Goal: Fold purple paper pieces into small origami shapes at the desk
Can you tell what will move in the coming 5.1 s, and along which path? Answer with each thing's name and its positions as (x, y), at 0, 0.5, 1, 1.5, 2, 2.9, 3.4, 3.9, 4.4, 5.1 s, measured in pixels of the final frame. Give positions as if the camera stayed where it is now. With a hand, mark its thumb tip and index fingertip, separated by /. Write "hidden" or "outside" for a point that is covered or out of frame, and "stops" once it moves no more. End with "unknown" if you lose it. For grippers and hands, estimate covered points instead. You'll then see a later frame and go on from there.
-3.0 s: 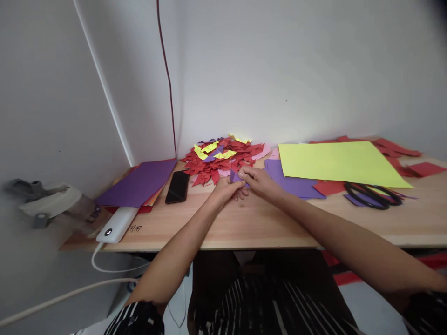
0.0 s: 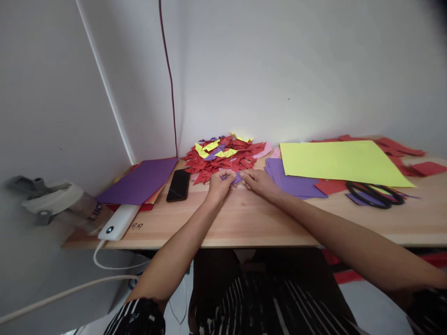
small folded purple paper: (235, 179) (238, 181) (235, 174) (231, 173) (233, 173) (227, 171) (230, 172) (233, 174) stops
left hand: (238, 175)/(236, 178) (239, 177)/(239, 179) (238, 177)/(235, 175) (230, 173)/(228, 173) (233, 170)/(229, 170) (231, 175)/(229, 173) (235, 177)/(233, 174) (238, 178)/(236, 173) (239, 178)/(237, 173) (242, 181)/(240, 178)
right hand: (239, 173)/(248, 184) (240, 173)/(249, 183) (243, 169)/(247, 179) (240, 179)/(239, 175) (244, 177)/(240, 175) (238, 176)/(235, 172) (239, 175)/(237, 176) (240, 174)/(241, 174) (242, 173)/(240, 173) (243, 176)/(243, 177)

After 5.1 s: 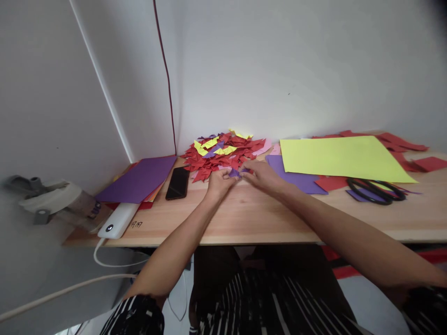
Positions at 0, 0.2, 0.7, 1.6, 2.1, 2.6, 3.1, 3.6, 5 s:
right hand: (242, 173)/(242, 175) (242, 173)/(242, 174) (244, 163)/(243, 167) (237, 170)/(253, 182) (238, 171)/(250, 184) (237, 171)/(247, 179) (237, 171)/(244, 176) stops

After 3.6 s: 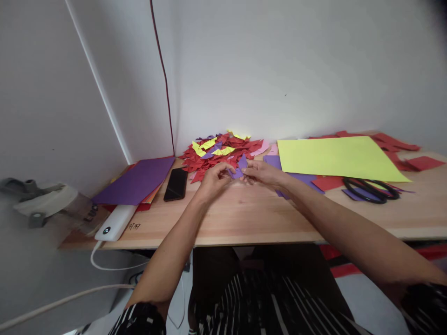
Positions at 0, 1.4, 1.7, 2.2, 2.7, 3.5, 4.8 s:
small folded purple paper: (239, 169) (235, 167) (235, 167) (232, 170) (230, 170) stops
left hand: (233, 178)/(235, 175) (240, 173)/(233, 173) (239, 174)/(232, 173) (236, 177)/(231, 176) (235, 176)/(225, 177) (237, 174)/(230, 176) (237, 172)/(229, 176)
right hand: (239, 172)/(245, 173) (236, 173)/(242, 174) (234, 175)/(242, 174) (232, 179)/(237, 178) (231, 178)/(238, 181) (232, 183)/(237, 184) (232, 182)/(235, 184)

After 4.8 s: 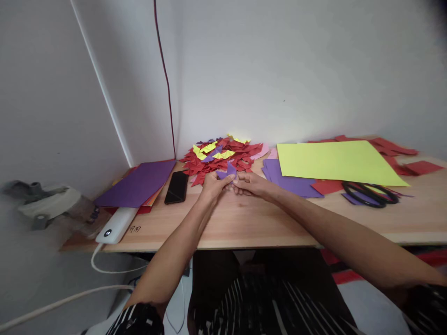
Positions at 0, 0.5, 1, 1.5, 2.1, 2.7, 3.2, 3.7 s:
small folded purple paper: (228, 172) (228, 174) (230, 177) (229, 178) (229, 183) (229, 178) stops

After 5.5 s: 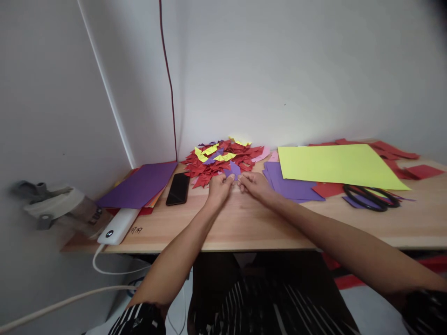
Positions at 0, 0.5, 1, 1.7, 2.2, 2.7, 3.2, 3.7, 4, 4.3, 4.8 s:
small folded purple paper: (233, 171) (230, 173) (229, 177) (229, 180) (230, 176) (231, 173) stops
left hand: (235, 174)/(231, 186) (238, 174)/(230, 186) (239, 178)/(232, 185) (238, 176)/(232, 183) (238, 176)/(231, 188) (238, 173)/(231, 187) (241, 181)/(238, 175) (235, 176)/(229, 180) (236, 175)/(228, 180) (237, 177)/(229, 182) (236, 178)/(230, 183)
right hand: (238, 178)/(240, 186) (234, 180)/(238, 189) (233, 185)/(239, 192) (232, 185)/(239, 194) (236, 182)/(241, 188) (237, 178)/(242, 182) (237, 180)/(242, 184) (244, 172)/(245, 172) (244, 175)/(234, 171) (240, 179)/(235, 176) (239, 179)/(236, 180)

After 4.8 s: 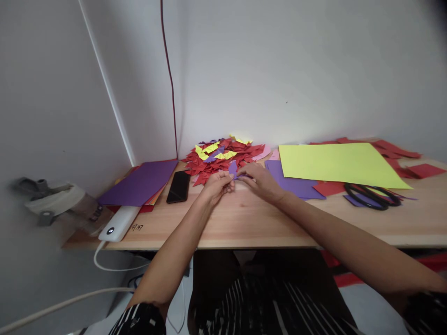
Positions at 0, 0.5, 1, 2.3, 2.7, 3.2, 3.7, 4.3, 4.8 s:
left hand: (236, 176)/(230, 181) (236, 178)/(230, 181) (238, 181)/(233, 185) (239, 185)/(236, 188) (238, 187)/(236, 192) (240, 184)/(237, 187) (236, 180)/(237, 187) (236, 184)/(236, 191) (239, 184)/(237, 192)
right hand: (240, 177)/(236, 178) (239, 178)/(236, 178) (239, 179)/(240, 181) (241, 182)/(244, 182) (242, 182)/(248, 184) (243, 170)/(247, 181) (241, 177)/(244, 181) stops

